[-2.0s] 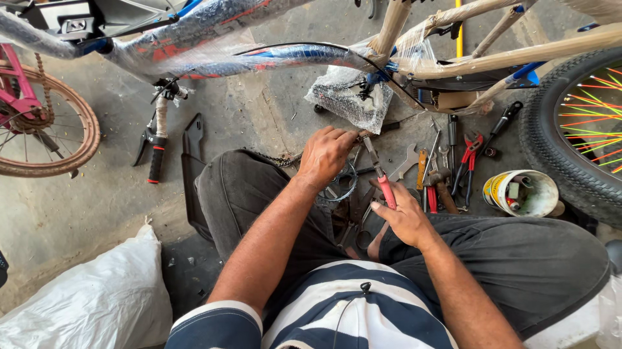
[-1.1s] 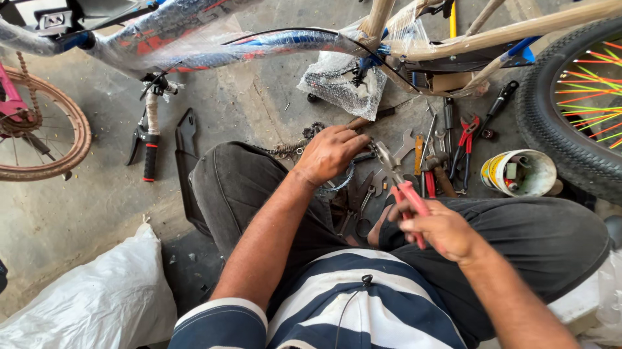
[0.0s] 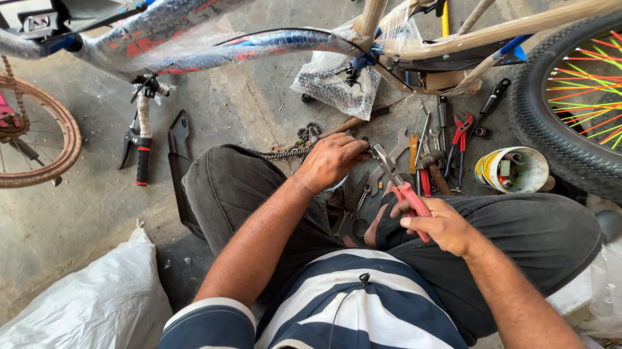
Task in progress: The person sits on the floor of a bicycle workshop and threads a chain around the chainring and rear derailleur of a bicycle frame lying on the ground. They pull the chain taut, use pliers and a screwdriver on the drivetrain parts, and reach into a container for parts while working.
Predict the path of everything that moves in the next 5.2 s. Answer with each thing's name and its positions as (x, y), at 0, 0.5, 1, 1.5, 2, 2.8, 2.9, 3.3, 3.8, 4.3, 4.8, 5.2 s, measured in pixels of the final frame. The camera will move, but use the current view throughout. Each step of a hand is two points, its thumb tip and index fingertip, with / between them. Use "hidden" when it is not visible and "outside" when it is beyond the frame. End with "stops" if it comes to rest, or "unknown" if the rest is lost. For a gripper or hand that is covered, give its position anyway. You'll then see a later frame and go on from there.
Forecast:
pink-handled pliers: (399, 187) (397, 179) (375, 171) (367, 161) (371, 172) (377, 160) (379, 164) (381, 167) (381, 169) (383, 173) (370, 174) (351, 179)
dark bicycle chain: (294, 151) (298, 141) (294, 143) (285, 148) (289, 147) (292, 147) (293, 146) (294, 148) (296, 147) (297, 148) (317, 184) (299, 144)
left hand: (365, 160)/(365, 146) (350, 124)/(359, 120) (346, 123)/(355, 121) (337, 121)/(347, 119) (345, 126)/(353, 121) (355, 135)/(357, 127) (355, 137)/(357, 128) (356, 143)/(357, 133) (360, 147)/(358, 142) (360, 148)/(358, 140) (330, 120)/(333, 121) (348, 131)/(346, 132)
right hand: (404, 222)/(396, 215) (397, 208)/(384, 197) (377, 193)/(367, 195) (366, 194)/(370, 166) (369, 204)/(367, 183) (369, 187)/(381, 164) (371, 194)/(376, 176) (377, 201)/(374, 187) (383, 207)/(375, 196) (386, 210)/(379, 202) (369, 197)/(376, 186) (348, 177)/(357, 176)

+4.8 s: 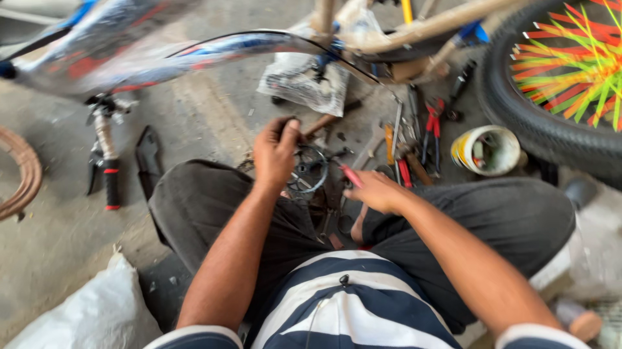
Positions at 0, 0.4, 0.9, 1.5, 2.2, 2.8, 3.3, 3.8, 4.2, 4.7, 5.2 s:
pink-handled pliers: (346, 172) (329, 177) stops
long red-handled screwdriver: (402, 164) (402, 164) (398, 163) (427, 135) (373, 178) (372, 176) (379, 176) (383, 175) (380, 174) (379, 180) (389, 165)
dark bicycle chain: (292, 189) (268, 151) (276, 142) (269, 149) (264, 152) (265, 151) (268, 152) (264, 155) (265, 154) (269, 152) (264, 156)
left hand: (297, 123)/(301, 122) (317, 132)/(316, 133) (329, 134)/(326, 132) (324, 129)/(321, 121) (316, 125)/(312, 115) (319, 131)/(316, 117) (323, 136)/(321, 121) (319, 129)/(320, 129) (321, 133)/(318, 122) (327, 143)/(325, 129) (318, 129)/(317, 126)
right hand: (348, 194)/(354, 182) (326, 175)/(336, 173) (391, 178)/(403, 172) (445, 146)/(431, 136) (405, 211)/(402, 189) (407, 215)/(404, 191) (407, 213)/(412, 193) (408, 209)/(410, 197) (406, 205)/(406, 195) (405, 214)/(411, 214) (408, 197)/(414, 187)

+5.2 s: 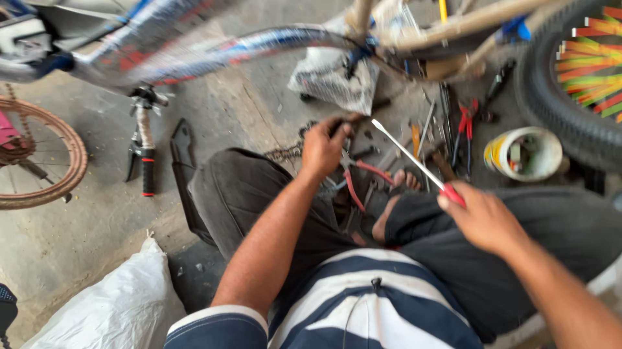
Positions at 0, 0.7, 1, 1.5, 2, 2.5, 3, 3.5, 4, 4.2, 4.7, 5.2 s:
long red-handled screwdriver: (420, 165) (405, 120) stops
dark bicycle chain: (294, 150) (354, 139) (259, 81) outside (240, 58) (346, 108) (421, 98) (415, 32) outside outside (402, 21) (381, 31)
left hand: (348, 126)/(348, 123) (372, 96)/(382, 90) unknown
right hand: (439, 198)/(445, 188) (333, 168)/(332, 139) (316, 150)/(311, 143) (364, 145)/(355, 135) (364, 126)/(353, 117) (356, 117)/(352, 102) (454, 74)/(492, 41) outside outside outside outside (560, 190)/(557, 174)

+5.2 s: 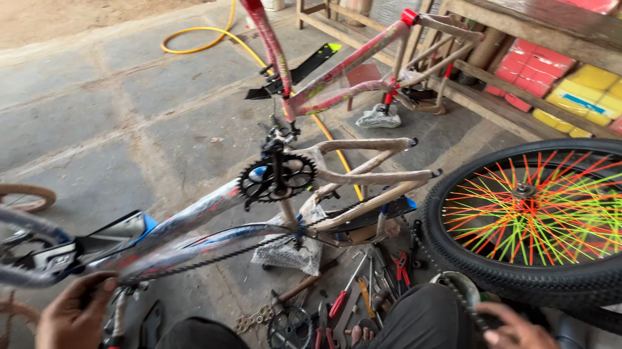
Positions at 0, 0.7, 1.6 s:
dark bicycle chain: (299, 231) (284, 265) (273, 292)
left hand: (113, 281)/(115, 272) (214, 311)/(227, 304) (248, 332)/(255, 322)
right hand: (484, 332)/(477, 316) outside/(285, 344) outside/(271, 343)

